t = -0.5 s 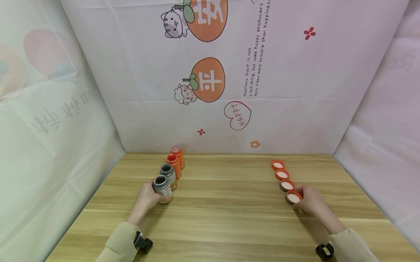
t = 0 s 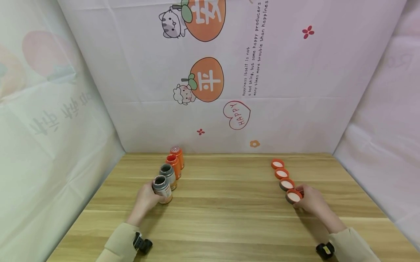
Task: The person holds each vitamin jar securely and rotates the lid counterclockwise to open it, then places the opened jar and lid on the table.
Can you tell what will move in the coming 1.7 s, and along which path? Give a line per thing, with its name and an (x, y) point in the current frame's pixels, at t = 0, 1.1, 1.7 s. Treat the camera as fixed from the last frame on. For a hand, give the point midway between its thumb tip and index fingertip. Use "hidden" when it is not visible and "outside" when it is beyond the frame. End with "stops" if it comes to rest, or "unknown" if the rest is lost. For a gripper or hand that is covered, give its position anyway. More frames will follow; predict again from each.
left hand: (167, 194) (165, 204) (174, 206)
right hand: (300, 197) (310, 210) (301, 212)

